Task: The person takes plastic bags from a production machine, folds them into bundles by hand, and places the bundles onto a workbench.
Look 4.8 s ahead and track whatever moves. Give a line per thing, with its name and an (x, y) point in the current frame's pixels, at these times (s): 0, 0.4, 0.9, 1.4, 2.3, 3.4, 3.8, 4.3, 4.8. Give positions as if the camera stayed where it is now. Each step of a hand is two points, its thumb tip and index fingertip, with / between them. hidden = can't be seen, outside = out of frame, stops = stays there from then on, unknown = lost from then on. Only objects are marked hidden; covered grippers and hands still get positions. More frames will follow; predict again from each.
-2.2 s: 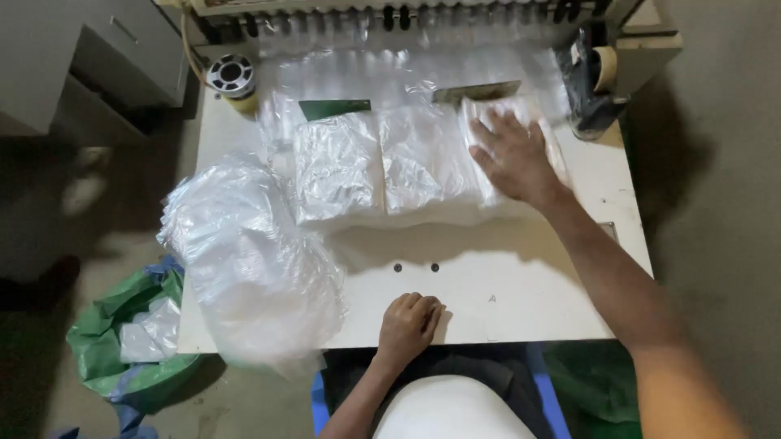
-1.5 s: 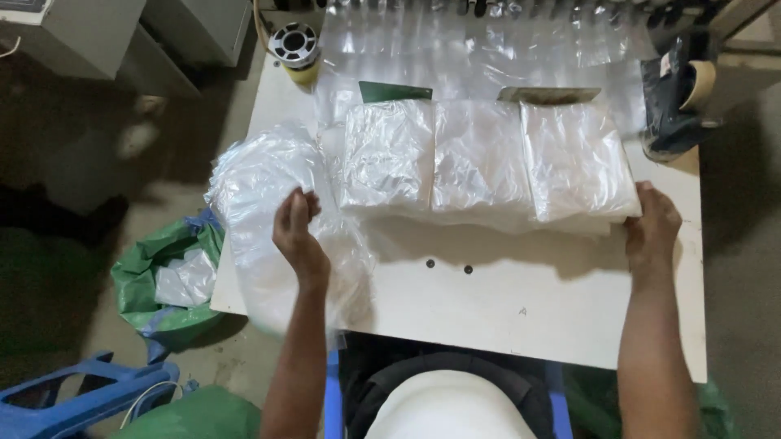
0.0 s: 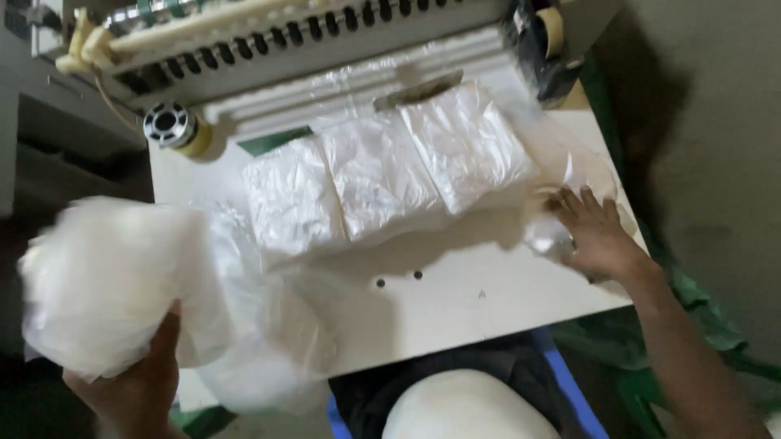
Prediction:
bundle of clear plastic bags: (122, 283) (395, 347) (438, 299) (413, 285) (419, 320) (481, 306) (421, 324) (436, 289) (409, 300)
bundle of clear plastic bags: (567, 189) (568, 226) stops
single clear plastic bag: hidden hidden hidden hidden (230, 313) (402, 320) (384, 328) (428, 317) (433, 319)
left hand: (191, 312)/(128, 314) (348, 293)/(363, 288) (401, 329)/(403, 316) (358, 279)/(336, 272) (257, 348)/(257, 358) (364, 331)/(369, 334) (384, 327)/(371, 305) (428, 330)/(427, 331) (511, 397)/(510, 387)
right hand: (556, 256)/(555, 212) (439, 290)/(425, 289) (469, 320)/(470, 296) (443, 301)/(430, 282) (443, 329)/(427, 312) (509, 320)/(486, 291) (460, 332)/(451, 316) (456, 306)/(453, 288) (448, 295)/(433, 279)

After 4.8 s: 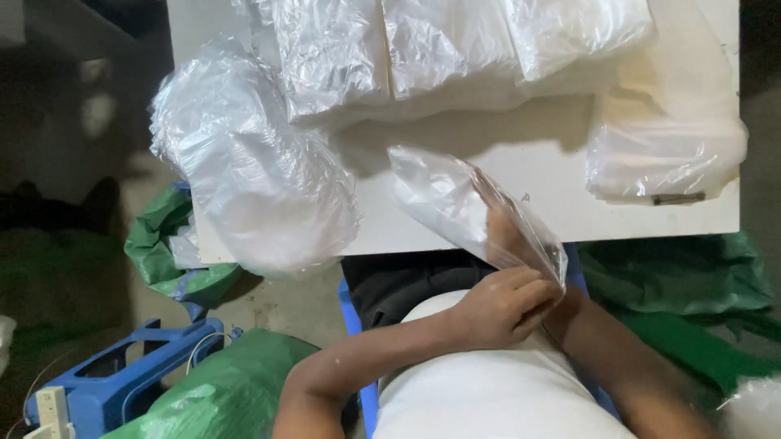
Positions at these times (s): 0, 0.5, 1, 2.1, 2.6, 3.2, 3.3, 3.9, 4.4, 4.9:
bundle of clear plastic bags: (665, 128) (665, 128) (665, 128) (664, 157) (489, 318) (467, 315) (455, 268) (439, 197) (456, 193) (455, 202)
single clear plastic bag: (473, 213) (467, 204) (486, 184) (462, 191) (462, 191) (462, 191) (462, 191) (462, 191) (462, 191) hidden
left hand: (553, 297)/(554, 288) (460, 212)/(430, 155) (424, 197)/(418, 162) (584, 245)/(533, 148) (450, 308)/(474, 317) (416, 245)/(472, 265) (383, 227)/(449, 244) (414, 206)/(378, 170) (430, 191)/(407, 155) (427, 194)/(369, 161)
right hand: (489, 197)/(476, 177) (515, 166)/(494, 156) (395, 214)/(397, 161) (656, 253)/(681, 234) (540, 339)/(466, 287) (496, 326)/(462, 275) (475, 272)/(484, 250) (450, 193)/(481, 149) (454, 188)/(478, 144) (462, 210)/(462, 183)

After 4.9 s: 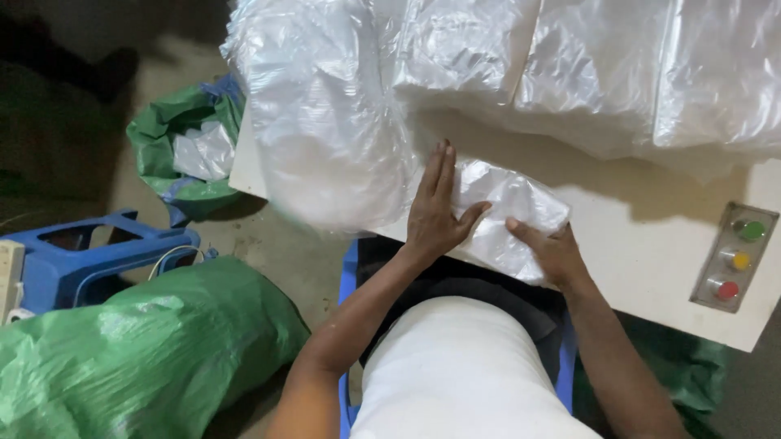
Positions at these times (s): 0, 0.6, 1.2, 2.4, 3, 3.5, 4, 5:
bundle of clear plastic bags: (503, 219) (509, 239) (622, 274) (530, 235) (495, 217) (500, 217) (520, 220) (506, 261)
single clear plastic bag: hidden (326, 117) (494, 239) (515, 207) (492, 214) (517, 224) (540, 224) (509, 255)
left hand: (490, 205)/(448, 150) (333, 153)/(326, 164) (453, 179)/(497, 202) (481, 219)/(506, 202) (551, 293)/(556, 286) (541, 287)/(546, 246) (496, 221)/(512, 185) (516, 216)/(507, 192)
right hand: (510, 231)/(517, 204) (539, 284)/(532, 243) (666, 336)/(649, 304) (532, 266)/(537, 235) (533, 251)/(528, 245) (546, 244)/(547, 219) (446, 220)/(484, 169) (547, 216)/(549, 207)

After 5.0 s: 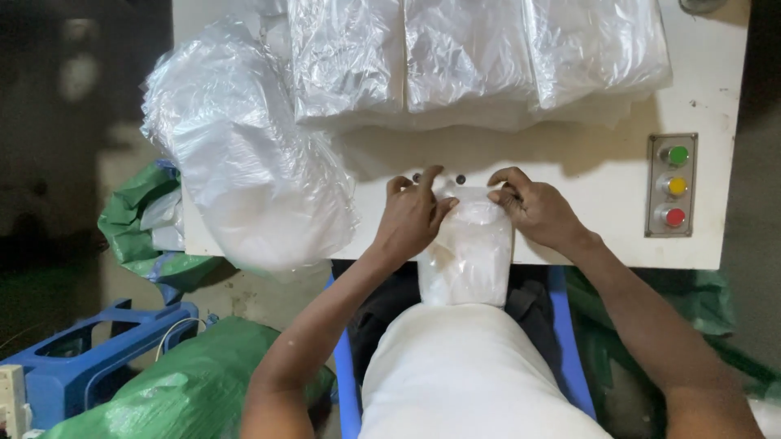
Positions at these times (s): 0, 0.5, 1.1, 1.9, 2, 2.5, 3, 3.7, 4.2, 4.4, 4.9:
bundle of clear plastic bags: (466, 250) (465, 267) (408, 191) (432, 191) (433, 197) (461, 222) (502, 24) (471, 37) stops
single clear plastic bag: (466, 244) (468, 261) (411, 189) (437, 188) (437, 195) (462, 223) (500, 25) hidden hidden hidden hidden
left hand: (461, 206)/(448, 186) (467, 235)/(455, 222) (412, 230)/(410, 217) (461, 220)/(468, 211) (466, 225)/(476, 220) (488, 255)/(489, 250) (445, 244)/(446, 232) (364, 224)/(371, 223) (225, 1)/(247, 45) outside/(270, 23) outside
right hand: (488, 198)/(489, 189) (500, 231)/(501, 231) outside (724, 66)/(720, 73) (668, 130)/(657, 135) (503, 216)/(459, 242) (493, 52)/outside (447, 204)/(453, 215) (496, 197)/(500, 212) (574, 181)/(560, 193) outside

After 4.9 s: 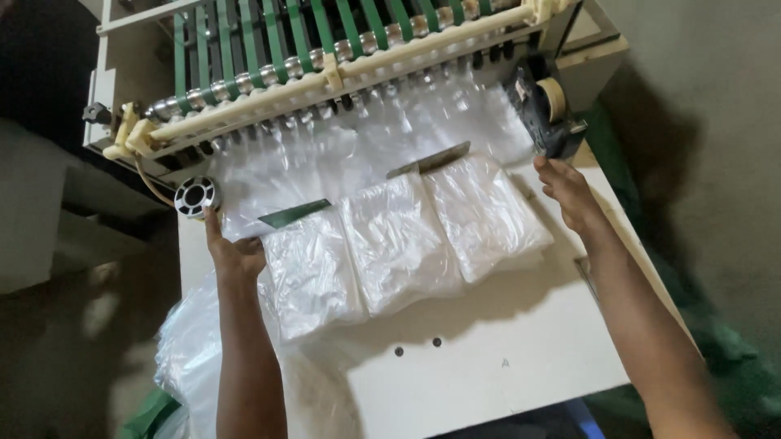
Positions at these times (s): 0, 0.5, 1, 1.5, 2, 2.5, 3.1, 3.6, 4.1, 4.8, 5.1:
bundle of clear plastic bags: (287, 171) (290, 183) (131, 326) (423, 419) (440, 389) (441, 389) (433, 401) (441, 414) (554, 378) (582, 358) (480, 404)
bundle of clear plastic bags: (439, 124) (426, 139) (570, 222) (587, 275) stops
single clear plastic bag: hidden hidden hidden hidden hidden hidden hidden outside (413, 430) (401, 417) (437, 399)
left hand: (198, 202)/(247, 219) (266, 193)/(260, 208) (174, 352)/(92, 373) (364, 365)/(371, 348) (420, 418)/(420, 403) (383, 359)/(366, 338) (414, 389)/(398, 362) (264, 424)/(268, 437) (395, 362)/(434, 349) (428, 369)/(433, 364) (452, 369)/(448, 373)
right hand: (536, 155)/(541, 160) (468, 143)/(486, 140) (588, 274)/(575, 243) (472, 348)/(438, 335) (479, 414)/(477, 380) (444, 413)/(421, 377) (453, 398)/(451, 373) (461, 388)/(448, 370) (580, 379)/(574, 348) (600, 362)/(601, 326) (506, 387)/(492, 364)

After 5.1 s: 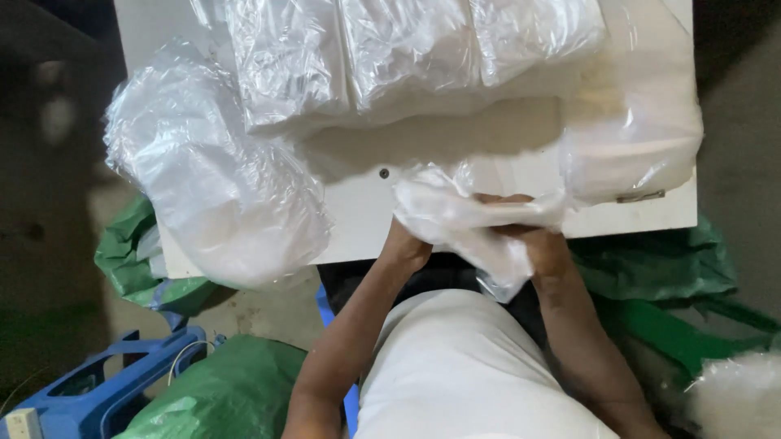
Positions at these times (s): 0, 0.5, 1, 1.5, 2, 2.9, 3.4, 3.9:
bundle of clear plastic bags: (476, 226) (465, 247) (448, 210) (434, 186) (382, 205) (449, 164) (437, 193) (437, 193)
bundle of clear plastic bags: (632, 122) (632, 122) (632, 122) (632, 122) (632, 122) (632, 122) (625, 118) (517, 276)
single clear plastic bag: (439, 195) (427, 194) (394, 217) (431, 185) (414, 207) (470, 168) (451, 189) (451, 189)
left hand: (445, 205)/(439, 209) (416, 206)/(413, 193) (443, 227)/(435, 235) (500, 289)/(499, 283) (413, 203)/(412, 168) (411, 201)/(406, 178) (386, 271)/(382, 269) (493, 266)/(493, 240)
right hand: (499, 226)/(490, 204) (473, 247)/(454, 222) (473, 212)/(471, 200) (454, 220)/(449, 208) (441, 240)/(437, 173) (511, 175)/(509, 138) (629, 64)/(662, 51) (553, 298)/(543, 291)

